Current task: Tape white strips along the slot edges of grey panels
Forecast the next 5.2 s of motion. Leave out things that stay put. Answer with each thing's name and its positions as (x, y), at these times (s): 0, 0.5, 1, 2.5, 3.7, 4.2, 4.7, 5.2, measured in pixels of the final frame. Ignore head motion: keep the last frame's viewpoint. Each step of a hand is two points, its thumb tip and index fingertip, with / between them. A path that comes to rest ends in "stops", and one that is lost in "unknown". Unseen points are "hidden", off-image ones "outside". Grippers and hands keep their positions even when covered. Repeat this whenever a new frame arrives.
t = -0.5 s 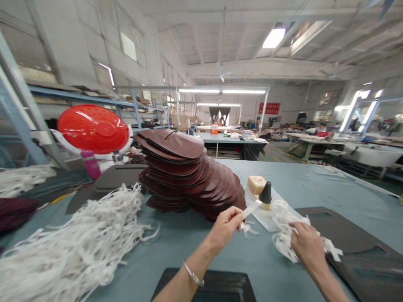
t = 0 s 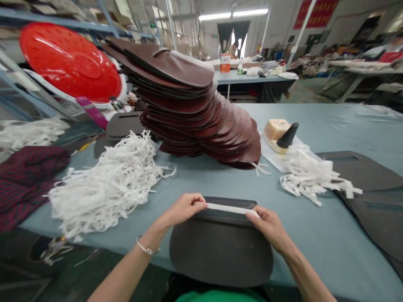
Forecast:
dark grey slotted panel: (222, 243) (222, 243) (222, 243) (222, 243) (211, 246) (218, 252) (212, 245) (212, 245)
wide white tape strip: (230, 209) (218, 214) (214, 205) (219, 202) (213, 206) (216, 211) (211, 207) (208, 203)
left hand: (208, 204)/(206, 209) (194, 209)/(192, 214) (188, 202)/(188, 206) (212, 218)/(215, 205) (192, 212)/(196, 198) (194, 214)/(200, 201) (194, 211)/(201, 203) (177, 185)/(180, 185)
right hand: (248, 213)/(255, 223) (251, 224)/(255, 233) (249, 212)/(252, 218) (236, 215)/(230, 207) (203, 209)/(198, 205) (254, 222)/(248, 219) (242, 225)/(239, 217) (197, 193)/(190, 184)

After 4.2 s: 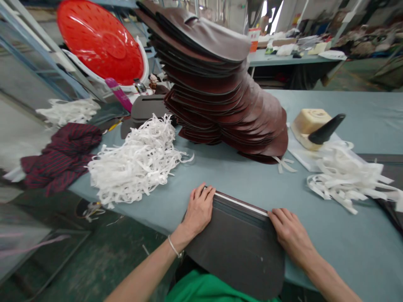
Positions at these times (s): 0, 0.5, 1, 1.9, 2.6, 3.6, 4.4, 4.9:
dark grey slotted panel: (234, 242) (228, 234) (229, 234) (229, 234) (229, 234) (232, 232) (236, 234) (232, 235)
wide white tape strip: (241, 203) (235, 199) (233, 194) (233, 194) (233, 194) (237, 196) stops
thin white tape strip: hidden hidden (197, 168) (231, 209) (228, 209) (233, 212) (233, 212) (232, 209)
left hand: (211, 202)/(218, 190) (212, 199)/(219, 193) (196, 172)/(198, 172) (215, 205)/(216, 210) (201, 199)/(202, 200) (204, 196)/(206, 193) (209, 197)/(208, 191) (211, 203)/(210, 200)
right hand: (275, 220)/(267, 215) (261, 220)/(258, 212) (216, 182)/(209, 172) (255, 216)/(255, 222) (260, 224)/(263, 228) (271, 215)/(266, 211) (269, 214)/(273, 209) (255, 226)/(260, 229)

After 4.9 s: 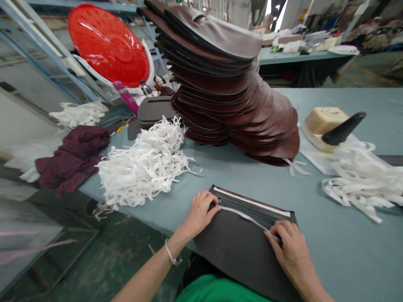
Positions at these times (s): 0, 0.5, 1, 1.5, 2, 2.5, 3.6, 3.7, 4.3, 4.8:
dark grey slotted panel: (244, 243) (247, 241) (247, 241) (247, 241) (247, 241) (247, 241) (247, 241) (247, 241) (234, 231) (237, 234)
thin white tape strip: (244, 216) (252, 213) (254, 223) (247, 218) (247, 217) (247, 211) (239, 209) (237, 209) (234, 203) (242, 211)
left hand: (219, 207)/(219, 204) (230, 211)/(231, 202) (226, 213)/(227, 218) (214, 205)/(215, 208) (215, 206)/(218, 204) (219, 225)/(223, 204) (242, 231)/(241, 210) (240, 229)/(240, 210) (207, 190)/(203, 176) (211, 199)/(213, 190)
right hand: (267, 233)/(272, 236) (275, 237)/(273, 242) (284, 236)/(282, 239) (279, 235)/(282, 240) (279, 234)/(281, 239) (276, 226)/(275, 232) (256, 225)/(250, 218) (251, 222)/(245, 215) (246, 214)/(247, 210) (223, 199)/(218, 196)

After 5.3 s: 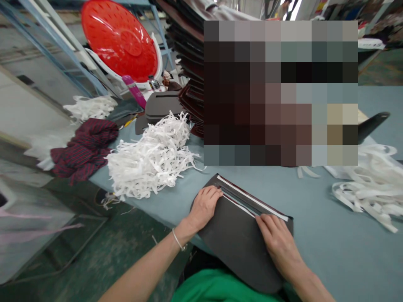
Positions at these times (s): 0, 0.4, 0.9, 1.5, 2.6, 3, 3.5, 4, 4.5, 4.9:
dark grey slotted panel: (241, 232) (242, 232) (241, 231) (246, 234) (244, 231) (245, 232) (241, 230) (241, 230) (254, 208) (257, 202)
wide white tape strip: (251, 197) (251, 197) (251, 197) (251, 197) (251, 197) (251, 197) (252, 193) (254, 198) (263, 229) (240, 219)
thin white tape strip: (241, 208) (242, 207) (247, 209) (247, 211) (244, 210) (245, 211) (245, 207) (247, 214) (243, 205) (243, 205)
left hand: (219, 198)/(224, 195) (220, 200)/(226, 196) (220, 200)/(225, 196) (226, 203)/(230, 197) (249, 232)/(258, 219) (250, 235)/(259, 221) (243, 234)/(258, 225) (245, 235)/(257, 224) (229, 208)/(236, 199) (195, 177)/(195, 163)
right hand: (261, 227)/(253, 216) (264, 223)/(256, 217) (235, 210)/(231, 205) (278, 244)/(270, 232) (284, 241)/(275, 234) (280, 244)/(270, 234) (257, 203)/(251, 192) (259, 210)/(254, 205) (252, 236)/(251, 240) (221, 189)/(213, 179)

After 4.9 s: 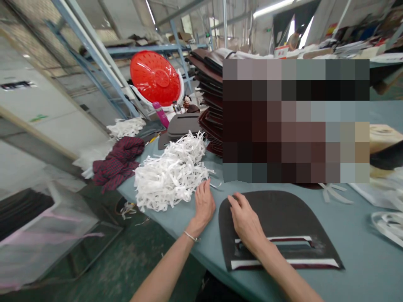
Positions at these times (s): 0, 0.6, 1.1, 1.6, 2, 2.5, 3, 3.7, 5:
dark grey slotted panel: (277, 228) (268, 222) stops
thin white tape strip: (210, 182) (271, 222) (256, 213) (259, 241) (259, 240) (259, 238) (261, 240) (261, 238) (253, 230)
left hand: (211, 194)/(211, 180) (223, 202)/(223, 190) (261, 240)/(264, 236) (229, 222)/(229, 225) (225, 219)/(226, 223) (224, 220)/(225, 223) (225, 220)/(226, 221) (241, 249)/(245, 230) (231, 226)/(233, 216)
right hand: (237, 209)/(229, 198) (300, 234)/(297, 236) (278, 248)/(273, 252) (293, 260)/(294, 263) (297, 263)/(298, 266) (297, 261)/(299, 265) (298, 260)/(300, 265) (304, 262)/(305, 271) (274, 234)/(274, 240)

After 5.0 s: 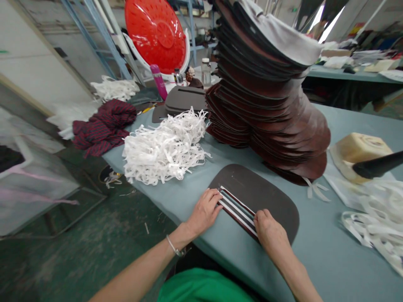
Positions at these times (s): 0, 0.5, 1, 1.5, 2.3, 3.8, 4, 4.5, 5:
thin white tape strip: (240, 213) (241, 214) (237, 210) (247, 219) (244, 215) (246, 220) (246, 219) (246, 218) (244, 216)
left hand: (221, 207)/(225, 198) (221, 206)/(224, 198) (221, 205)/(224, 197) (220, 205)/(228, 196) (221, 205)/(228, 198) (245, 232)/(251, 216) (245, 230)/(251, 213) (247, 230)/(250, 211) (248, 227)/(250, 209)
right hand: (258, 218)/(257, 223) (258, 219)/(258, 223) (242, 211)/(243, 214) (229, 207)/(226, 202) (242, 214)/(236, 205) (273, 253)/(262, 238) (273, 253)/(262, 237) (257, 231)/(252, 218) (252, 227)/(248, 211)

